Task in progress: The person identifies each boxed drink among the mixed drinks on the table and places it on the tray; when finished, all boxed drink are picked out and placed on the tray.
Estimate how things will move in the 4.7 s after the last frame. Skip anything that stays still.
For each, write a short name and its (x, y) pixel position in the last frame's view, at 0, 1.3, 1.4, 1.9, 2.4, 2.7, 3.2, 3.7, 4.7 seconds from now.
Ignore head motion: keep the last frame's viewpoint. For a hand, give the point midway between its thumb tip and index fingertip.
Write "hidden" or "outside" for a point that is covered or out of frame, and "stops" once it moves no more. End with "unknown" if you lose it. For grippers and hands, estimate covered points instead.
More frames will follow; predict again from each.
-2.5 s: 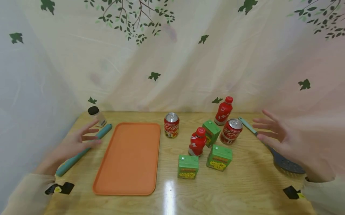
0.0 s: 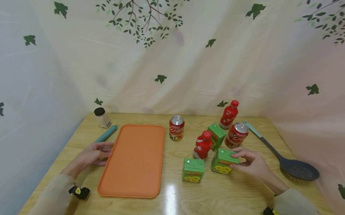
green drink carton with yellow flowers: (224, 161) (203, 123) (197, 118) (163, 106) (144, 108) (141, 112) (143, 119) (141, 126) (140, 126)
right hand: (232, 163) (211, 120) (205, 116) (169, 98) (148, 101) (142, 105) (142, 115) (141, 123) (141, 125)

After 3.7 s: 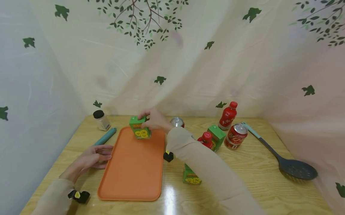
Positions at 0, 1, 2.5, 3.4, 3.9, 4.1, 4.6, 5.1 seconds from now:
right hand: (140, 124) (141, 126) (139, 118) (198, 139) (206, 161) (204, 164) (201, 166) (197, 171)

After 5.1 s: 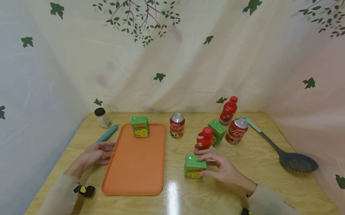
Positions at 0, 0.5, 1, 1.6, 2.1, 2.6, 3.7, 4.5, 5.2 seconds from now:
green drink carton with yellow flowers: (195, 166) (195, 166) (195, 166) (195, 166) (191, 166) (182, 158) (153, 146) (139, 143) (137, 144)
right hand: (201, 166) (201, 166) (201, 167) (201, 167) (197, 166) (189, 158) (157, 144) (140, 140) (138, 141)

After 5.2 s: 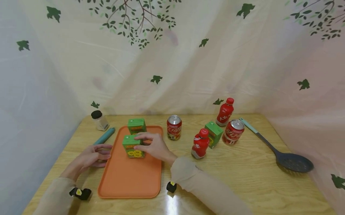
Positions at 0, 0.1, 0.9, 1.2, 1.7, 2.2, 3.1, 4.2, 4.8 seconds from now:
right hand: (135, 143) (135, 143) (135, 145) (135, 144) (133, 144) (144, 128) (218, 121) (215, 136) (215, 134)

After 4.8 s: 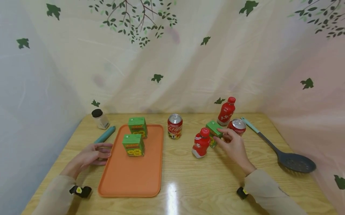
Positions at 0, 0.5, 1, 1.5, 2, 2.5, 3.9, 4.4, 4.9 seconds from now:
green drink carton with yellow flowers: (215, 133) (214, 133) (214, 133) (214, 133) (219, 128) (232, 111) (152, 156) (133, 167) (130, 167)
right hand: (216, 134) (216, 134) (216, 135) (217, 133) (225, 129) (243, 114) (160, 149) (138, 161) (131, 165)

